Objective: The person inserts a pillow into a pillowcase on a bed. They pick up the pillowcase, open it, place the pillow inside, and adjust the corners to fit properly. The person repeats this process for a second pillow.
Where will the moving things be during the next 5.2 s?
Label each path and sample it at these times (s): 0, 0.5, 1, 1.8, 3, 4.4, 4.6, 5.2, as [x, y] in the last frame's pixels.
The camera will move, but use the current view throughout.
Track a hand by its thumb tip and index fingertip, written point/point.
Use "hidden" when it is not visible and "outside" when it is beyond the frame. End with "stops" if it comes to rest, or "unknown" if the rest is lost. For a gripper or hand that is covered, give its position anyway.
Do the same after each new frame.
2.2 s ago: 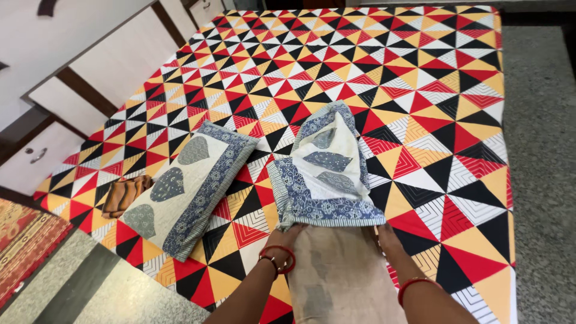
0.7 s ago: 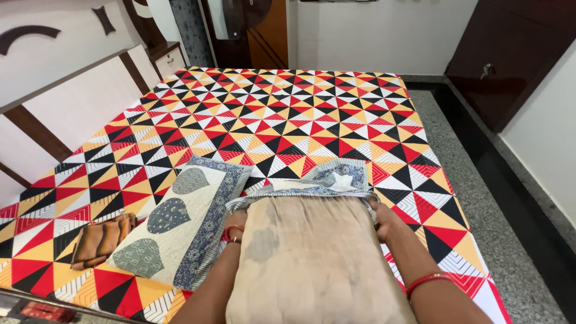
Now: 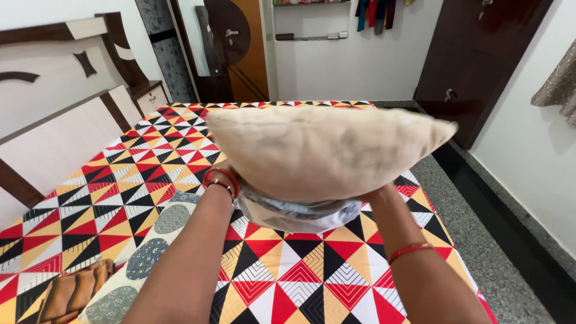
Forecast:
beige pillow: [320, 153] [326, 183] [301, 270] [321, 295] [369, 102] [371, 92] [367, 149] [335, 179]
blue and white leaf-print pillowcase: [301, 214] [306, 210] [310, 206] [310, 222] [332, 193] [334, 193] [336, 219] [322, 259]
left hand: [248, 143]/[256, 141] [245, 153]/[253, 153] [228, 212]/[240, 218] [253, 242]/[251, 238] [273, 112]/[279, 113] [283, 97]/[279, 101] [289, 154]/[289, 162] [316, 201]/[310, 206]
right hand: [365, 160]/[352, 159] [376, 171]/[366, 169] [358, 219]/[353, 217] [365, 258]/[365, 263] [415, 124]/[399, 129] [424, 138]/[418, 141] [412, 179]/[405, 180] [333, 237]/[338, 218]

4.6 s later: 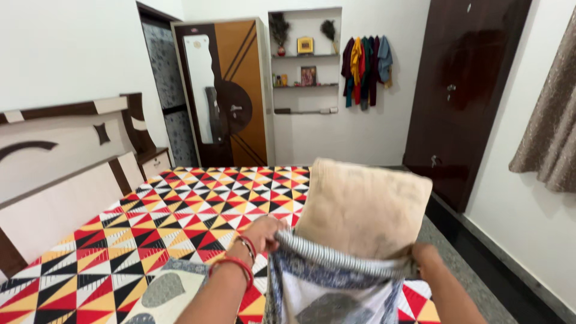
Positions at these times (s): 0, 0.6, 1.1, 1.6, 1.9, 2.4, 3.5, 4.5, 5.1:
beige pillow: [360, 216] [333, 247] [319, 248] [329, 276] [331, 254] [346, 215] [348, 305] [370, 242] outside
blue and white leaf-print pillowcase: [335, 293] outside outside outside outside outside outside [322, 213] [294, 262]
left hand: [285, 222]/[284, 230] [312, 272]/[306, 278] [314, 288]/[310, 290] [327, 319]/[297, 252] [339, 288]/[312, 270] [351, 279]/[326, 242] [301, 320]/[297, 322] [342, 225]/[331, 233] outside
right hand: [408, 247]/[402, 248] [332, 314]/[336, 291] [327, 319]/[328, 299] outside [355, 317]/[350, 301] [352, 241]/[360, 235] [359, 261]/[364, 261] [399, 256]/[398, 247] outside

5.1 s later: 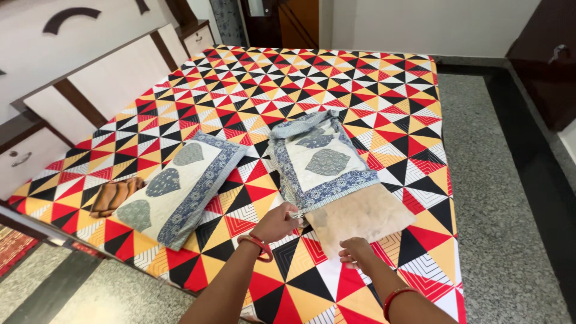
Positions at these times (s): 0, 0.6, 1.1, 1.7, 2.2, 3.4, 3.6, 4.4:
beige pillow: [353, 214] [353, 214] [353, 214] [353, 214] [353, 214] [336, 156] [333, 151] [353, 159]
left hand: [301, 221]/[296, 211] [278, 266]/[276, 258] [286, 310]/[286, 299] [333, 287]/[327, 280] [332, 252]/[325, 253] [289, 148]/[307, 127] [290, 146]/[305, 125] [314, 163]/[331, 133]
right hand: [343, 244]/[343, 246] [334, 270]/[334, 274] [336, 303]/[337, 304] [368, 277]/[367, 281] [365, 241]/[363, 245] [318, 175]/[319, 177] [314, 230]/[317, 227] [316, 227]/[319, 228]

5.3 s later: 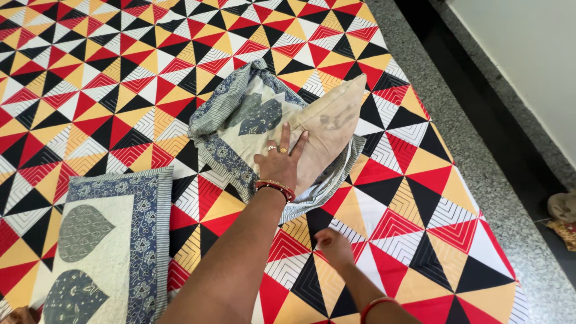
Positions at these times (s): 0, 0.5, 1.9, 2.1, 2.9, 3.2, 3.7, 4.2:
beige pillow: [324, 133] [335, 138] [349, 205] stops
left hand: [287, 169]/[306, 131] [298, 182]/[324, 149] outside outside outside outside outside outside
right hand: [320, 242]/[318, 237] [316, 268]/[308, 262] outside outside outside outside outside outside

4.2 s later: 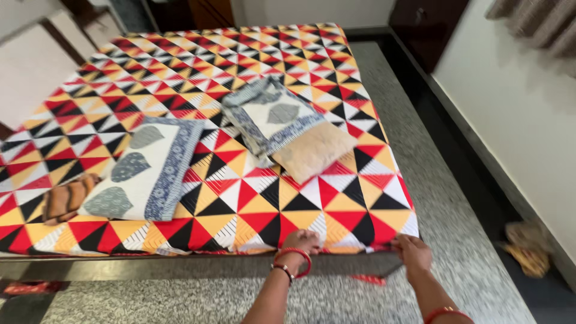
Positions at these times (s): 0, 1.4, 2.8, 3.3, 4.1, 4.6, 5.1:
beige pillow: [311, 149] [311, 149] [326, 158] [310, 140] [270, 44] [305, 85] [331, 86]
blue and white leaf-print pillowcase: [272, 115] [272, 115] [283, 125] [272, 119] [304, 100] [331, 112] [347, 136]
left hand: [318, 234]/[314, 238] [314, 136]/[310, 142] [306, 137]/[305, 136] [329, 146]/[310, 124] outside [310, 31]/[305, 30] [343, 124]/[334, 115]
right hand: [399, 233]/[396, 236] [350, 126]/[348, 129] [336, 127]/[335, 128] [319, 115]/[315, 111] outside [314, 35]/[312, 36] [370, 44]/[369, 53]

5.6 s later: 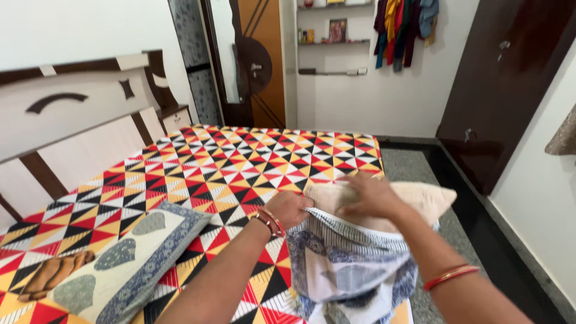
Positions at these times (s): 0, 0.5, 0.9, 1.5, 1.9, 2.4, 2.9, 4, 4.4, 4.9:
beige pillow: [378, 212] [401, 205] [375, 167] [341, 116] hidden hidden hidden hidden [324, 106] [343, 281]
blue and white leaf-print pillowcase: [351, 270] [328, 238] [298, 223] [305, 205] [299, 197] [284, 175] [293, 175] [313, 198] [304, 163] [317, 244]
left hand: [308, 210]/[306, 211] [340, 151]/[320, 148] [320, 121]/[306, 135] [254, 122]/[247, 127] [248, 98]/[238, 110] [243, 56]/[227, 79] [243, 123]/[229, 105] [247, 116]/[239, 106] [247, 104]/[243, 102] [299, 300]/[288, 285]
right hand: [347, 212]/[348, 176] [355, 167]/[343, 157] [329, 181]/[333, 172] [363, 139]/[370, 127] [365, 95]/[357, 106] [355, 110]/[354, 125] [346, 113]/[360, 111] [373, 111]/[382, 106] [384, 118]/[386, 112] [393, 295]/[390, 278]

